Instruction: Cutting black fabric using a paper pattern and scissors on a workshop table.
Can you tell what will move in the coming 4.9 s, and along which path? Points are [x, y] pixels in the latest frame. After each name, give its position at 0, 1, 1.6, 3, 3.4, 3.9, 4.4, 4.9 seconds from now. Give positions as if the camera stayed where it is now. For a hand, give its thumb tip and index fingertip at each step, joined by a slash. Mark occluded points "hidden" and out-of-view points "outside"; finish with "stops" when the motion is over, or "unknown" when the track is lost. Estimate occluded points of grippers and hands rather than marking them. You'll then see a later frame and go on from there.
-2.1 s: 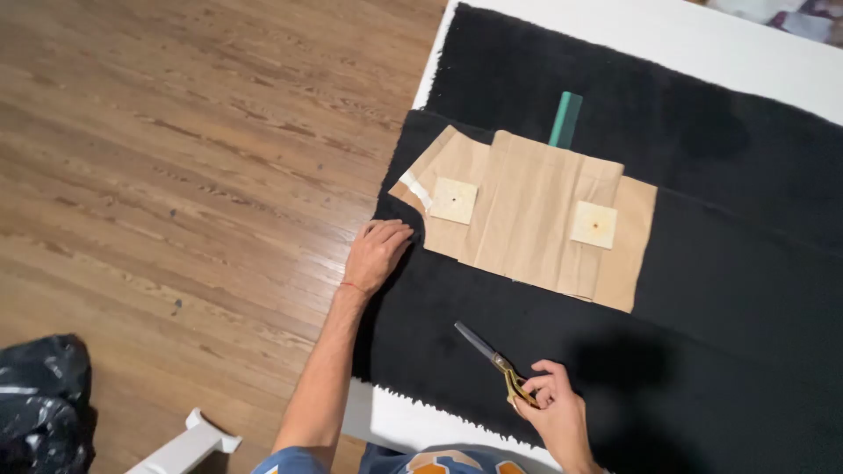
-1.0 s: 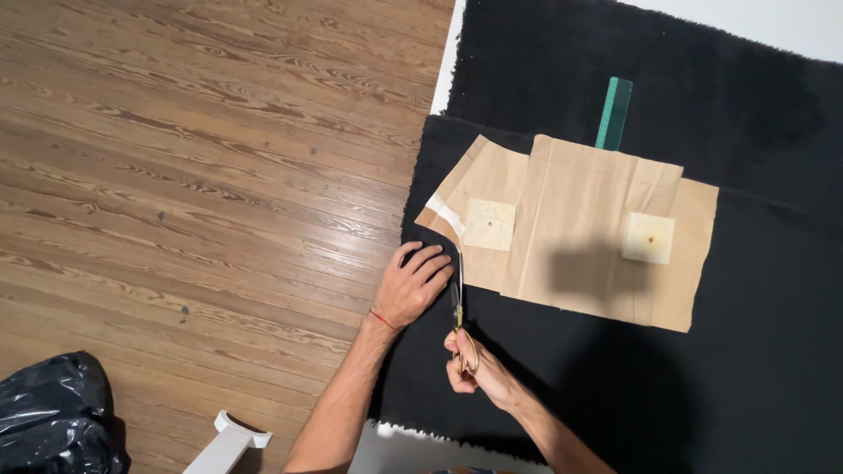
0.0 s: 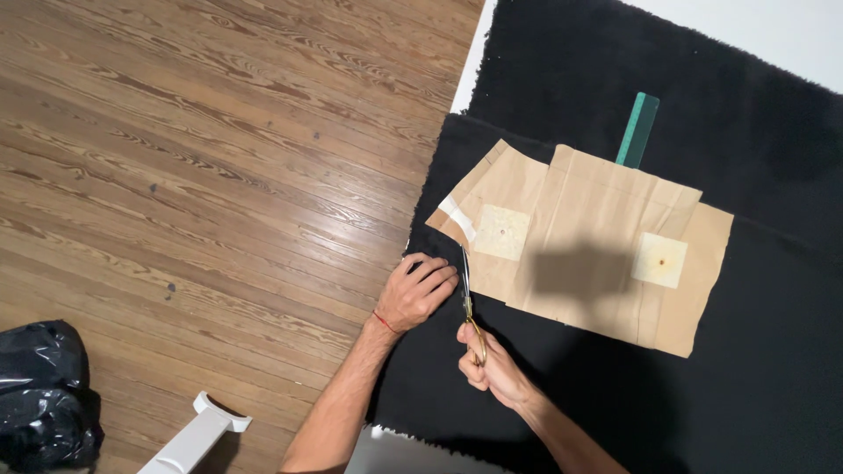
gold-handled scissors: [469, 308] [484, 301] [487, 289] [481, 303] [473, 300] [474, 291] [475, 281] [468, 270]
left hand: [448, 289]/[453, 275] [445, 291]/[449, 280] [443, 294]/[447, 283] [440, 283]/[442, 253] [439, 281]/[442, 265] [437, 285]/[441, 268] [435, 285]/[438, 269] [434, 285]/[435, 273]
right hand: [470, 325]/[462, 343] [491, 321]/[495, 339] [496, 318]/[505, 331] [501, 306]/[496, 343] [485, 318]/[485, 343] [490, 313]/[490, 329] [490, 303]/[494, 318] [485, 290]/[501, 309]

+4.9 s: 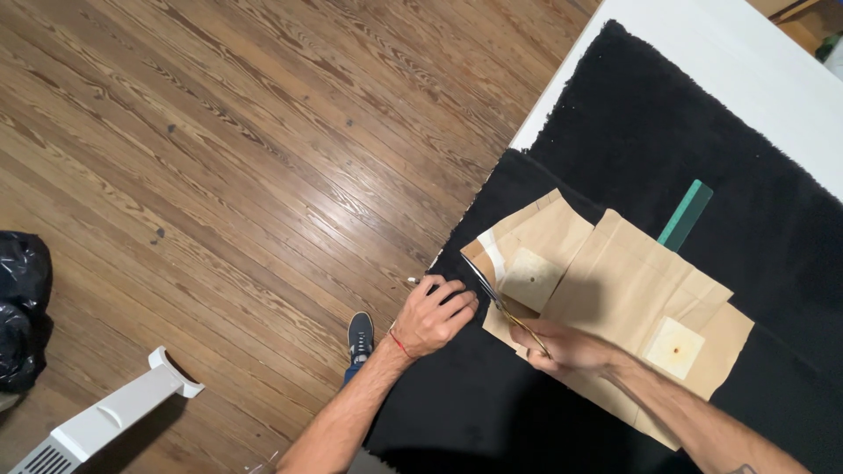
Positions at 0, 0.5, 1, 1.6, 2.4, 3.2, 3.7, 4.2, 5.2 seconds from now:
gold-handled scissors: [499, 303] [499, 295] [497, 283] [505, 261] [498, 347] [488, 352] [442, 315] [475, 379] [546, 253]
left hand: [467, 313]/[471, 302] [465, 314]/[471, 304] [467, 318]/[472, 307] [472, 347]/[478, 336] [477, 278]/[475, 268] [452, 239]/[446, 215] [450, 221]/[454, 202] [454, 242]/[459, 231] [491, 230]/[483, 227]
right hand: [513, 328]/[524, 350] [512, 326]/[521, 335] [515, 307]/[512, 321] [515, 293]/[529, 307] [493, 344]/[512, 346] [478, 375]/[467, 379] [434, 330]/[417, 338] [446, 375]/[437, 372] [512, 287]/[559, 247]

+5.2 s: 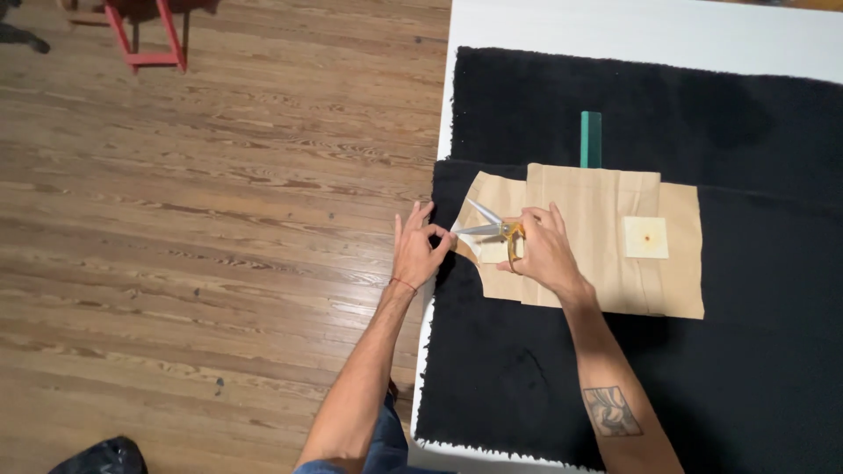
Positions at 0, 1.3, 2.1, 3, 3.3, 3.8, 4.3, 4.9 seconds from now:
gold-handled scissors: [504, 230] [643, 387] [529, 293] [449, 314] [448, 306] [446, 315] [448, 291] [431, 317]
creased brown paper pattern with white tape: [580, 237] [642, 253] [565, 235] [574, 238] [573, 241] [580, 239] [590, 229] [590, 229]
square wooden block with dark hole: [494, 246] [602, 394] [610, 380] stops
left hand: [453, 237]/[448, 239] [630, 228]/[652, 199] [458, 231]/[458, 211] [463, 233]/[458, 211] [463, 237]/[459, 213] [523, 237]/[523, 201] [604, 330]/[616, 316] [443, 246]/[455, 230]
right hand: [495, 273]/[511, 221] [588, 406]/[622, 378] [511, 302]/[527, 278] [450, 321]/[429, 340] [444, 315]/[424, 331] [438, 317]/[426, 328] [443, 306]/[429, 322] [428, 335]/[411, 352]

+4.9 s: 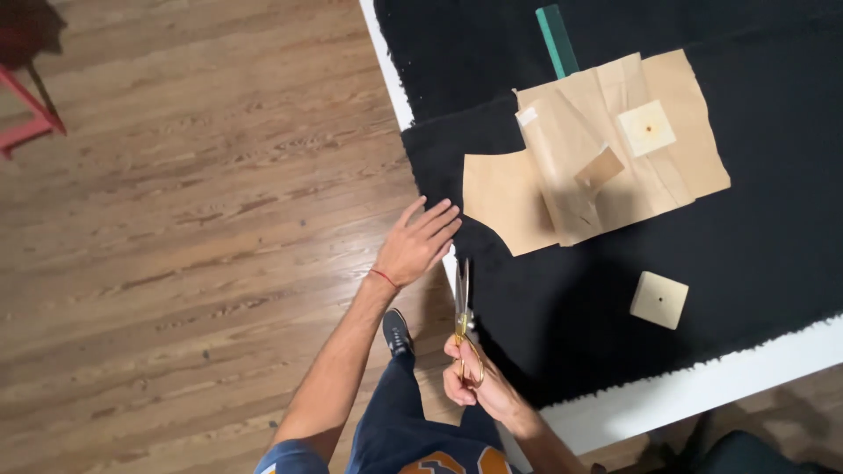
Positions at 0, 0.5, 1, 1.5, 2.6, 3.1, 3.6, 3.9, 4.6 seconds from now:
gold-handled scissors: [464, 320] [626, 396] [675, 339] [728, 361] [718, 198] [697, 142] outside outside [818, 2]
creased brown paper pattern with white tape: [593, 155] [593, 155] [593, 155] [593, 155] [593, 155] [601, 178] [702, 141] outside [736, 9]
square wooden block with dark hole: [659, 300] [659, 300] [652, 331] [695, 335] [566, 240] stops
square wooden block with orange-stained hole: [647, 128] [647, 128] [647, 128] [647, 128] [647, 128] [672, 155] [840, 157] outside [802, 11]
left hand: [450, 242]/[457, 221] [451, 257]/[459, 243] [495, 249]/[491, 226] [499, 252]/[490, 229] [536, 250]/[530, 231] [580, 202]/[552, 147] [706, 140]/[699, 107] outside [583, 36]/[549, 2]
right hand: [468, 340]/[456, 360] [567, 375]/[581, 370] [616, 332]/[678, 356] [656, 335]/[713, 366] [650, 206]/[713, 203] [646, 174]/[707, 149] [809, 169]/outside outside [752, 46]/[815, 16]

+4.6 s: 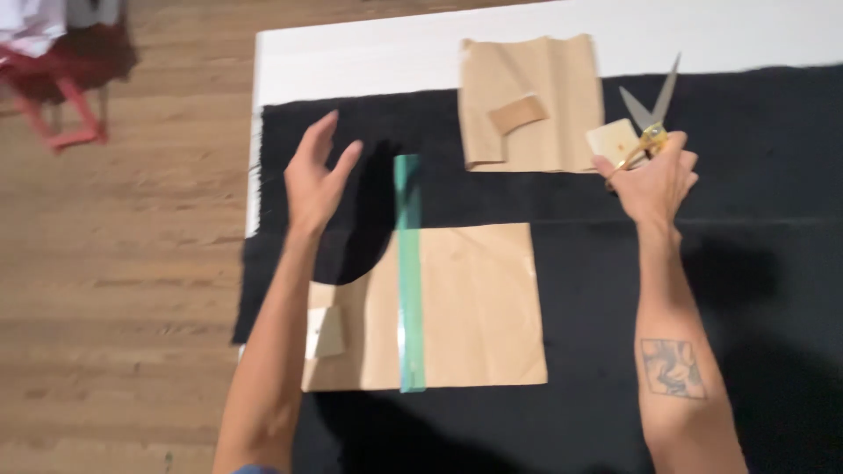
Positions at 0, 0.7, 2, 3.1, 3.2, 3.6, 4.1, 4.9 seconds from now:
gold-handled scissors: [652, 136] [512, 303] outside [282, 401] [281, 398] [289, 384] [291, 377] [294, 369]
square wooden block with orange-stained hole: [614, 145] [469, 306] stops
green transparent ruler: [410, 274] [410, 274] [620, 365] [629, 359] stops
left hand: [357, 147]/[332, 115] [208, 410]/[198, 393] [276, 346]/[276, 312] [275, 348]/[279, 340] [272, 349]/[275, 341] [266, 350]/[269, 343] stops
right hand: [593, 169]/[652, 149] [487, 331]/[500, 279] [637, 447]/outside [270, 415]/[263, 436] [270, 408]/[264, 428] [274, 395]/[273, 417] [271, 392]/[273, 405] [275, 387]/[273, 398]

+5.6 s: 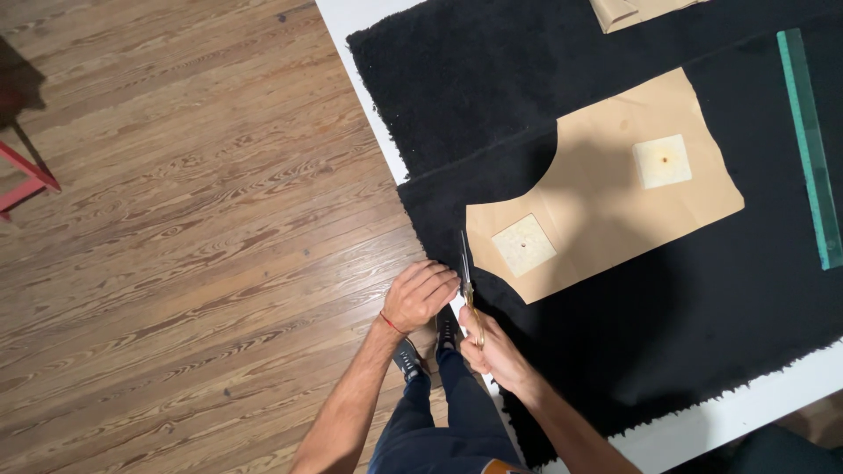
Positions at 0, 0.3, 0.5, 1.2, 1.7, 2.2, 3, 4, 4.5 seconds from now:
gold-handled scissors: [469, 290] [468, 286] [466, 277] [467, 269] [465, 286] [463, 285] [456, 267] [457, 277] [457, 259]
left hand: [454, 290]/[453, 279] [455, 292]/[453, 281] [454, 291]/[453, 280] [457, 291]/[452, 282] [436, 258]/[437, 224] [440, 241]/[442, 216] [436, 235]/[442, 224] [432, 237]/[443, 221] [434, 242]/[442, 228]
right hand: [463, 312]/[459, 327] [460, 307]/[454, 317] [460, 293]/[458, 313] [458, 285]/[456, 303] [473, 293]/[465, 324] [473, 289]/[465, 320] [461, 279]/[455, 307] [465, 288]/[447, 315] [457, 274]/[448, 297]

